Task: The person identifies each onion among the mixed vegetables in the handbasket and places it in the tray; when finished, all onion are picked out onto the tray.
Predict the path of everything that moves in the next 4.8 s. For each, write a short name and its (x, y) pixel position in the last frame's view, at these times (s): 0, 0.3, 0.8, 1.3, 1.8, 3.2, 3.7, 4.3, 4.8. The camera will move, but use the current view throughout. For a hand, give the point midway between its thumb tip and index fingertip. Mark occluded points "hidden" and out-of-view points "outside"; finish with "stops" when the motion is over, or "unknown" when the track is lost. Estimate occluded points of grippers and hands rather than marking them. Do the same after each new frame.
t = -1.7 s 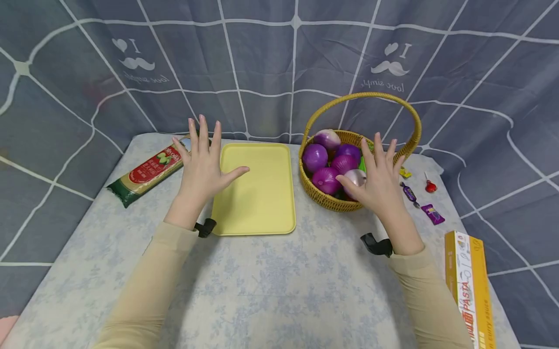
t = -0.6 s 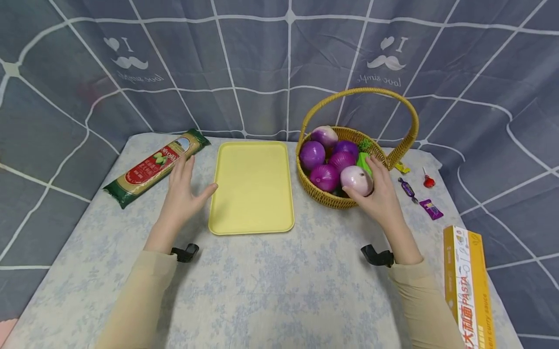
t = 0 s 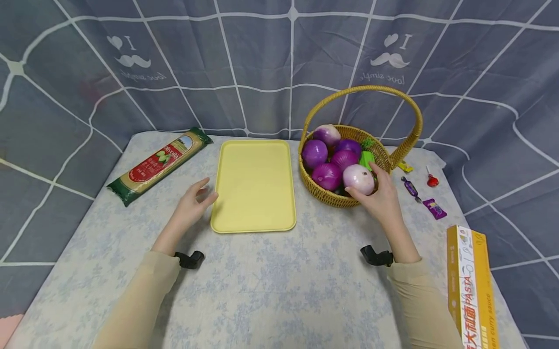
pale lilac-white onion: (358, 179) (358, 179) (359, 179) (355, 176) (301, 173) (240, 160) stops
right hand: (356, 175) (356, 176) (357, 177) (354, 175) (299, 172) (240, 159) (240, 157) (265, 169) (319, 168)

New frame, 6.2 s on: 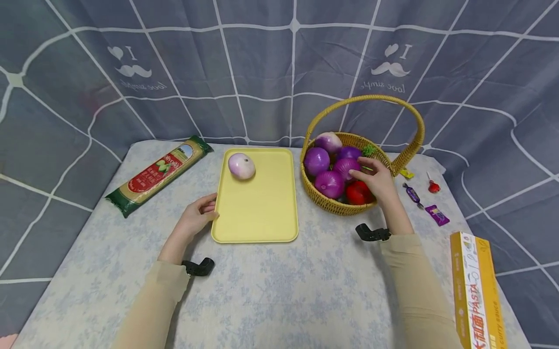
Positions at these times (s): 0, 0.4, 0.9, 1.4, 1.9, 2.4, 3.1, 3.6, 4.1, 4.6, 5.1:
magenta onion: (347, 169) (347, 169) (346, 169) (351, 165) (341, 164) (296, 173) (255, 189) (242, 189) (240, 188) (234, 185) (241, 185)
right hand: (353, 163) (350, 166) (349, 169) (355, 163) (343, 160) (299, 171) (256, 185) (244, 185) (242, 184) (242, 181) (250, 185)

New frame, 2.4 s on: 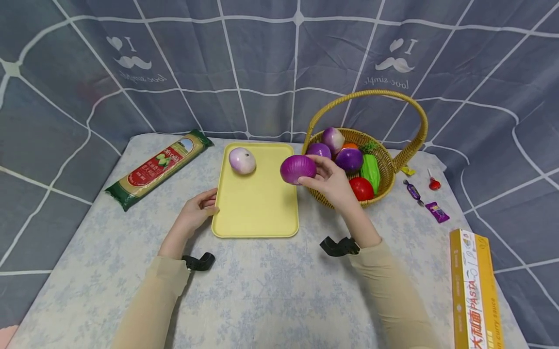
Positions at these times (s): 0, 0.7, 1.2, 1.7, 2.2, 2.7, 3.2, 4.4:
magenta onion: (298, 170) (256, 184) (243, 184) (241, 183) (234, 180) (243, 181) stops
right hand: (300, 167) (257, 181) (244, 181) (242, 180) (243, 177) (251, 181) (298, 184) (331, 174)

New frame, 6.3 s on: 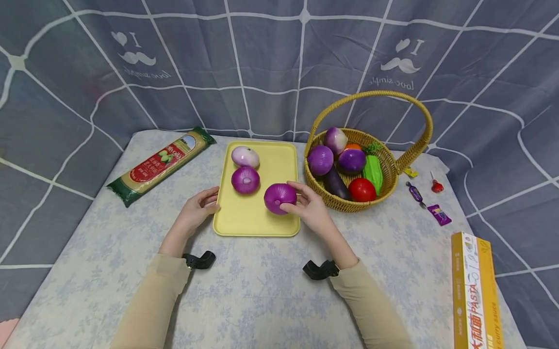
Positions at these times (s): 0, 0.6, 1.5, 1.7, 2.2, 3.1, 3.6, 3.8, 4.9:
magenta onion: (280, 199) (258, 204) (246, 205) stops
right hand: (281, 194) (257, 199) (247, 200) (248, 201) (253, 200) (315, 160) (333, 153) (330, 154) (322, 156)

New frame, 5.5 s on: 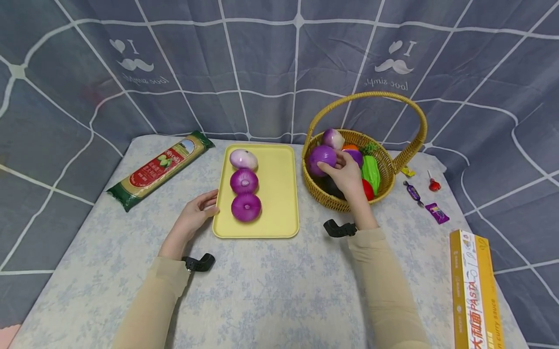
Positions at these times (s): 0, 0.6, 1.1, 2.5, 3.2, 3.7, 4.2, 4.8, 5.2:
violet onion: (323, 160) (312, 159) (277, 161) stops
right hand: (324, 157) (314, 155) (279, 157) (279, 160) (278, 162) (270, 161) (294, 161) (340, 156) (349, 152)

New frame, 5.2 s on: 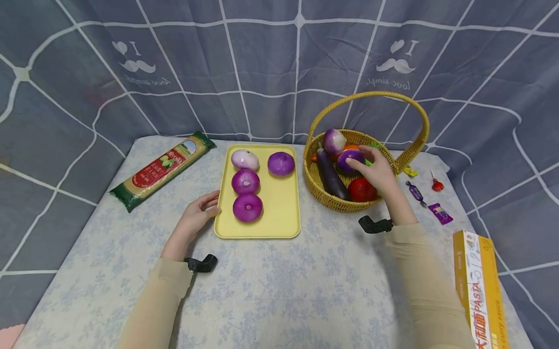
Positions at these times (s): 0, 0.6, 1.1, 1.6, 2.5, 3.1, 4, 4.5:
dark violet onion: (350, 161) (348, 161) (349, 162) (350, 164) (346, 167) (291, 177) (278, 187) (277, 184)
right hand: (351, 153) (352, 154) (349, 162) (349, 164) (349, 164) (295, 173) (278, 185) (278, 180)

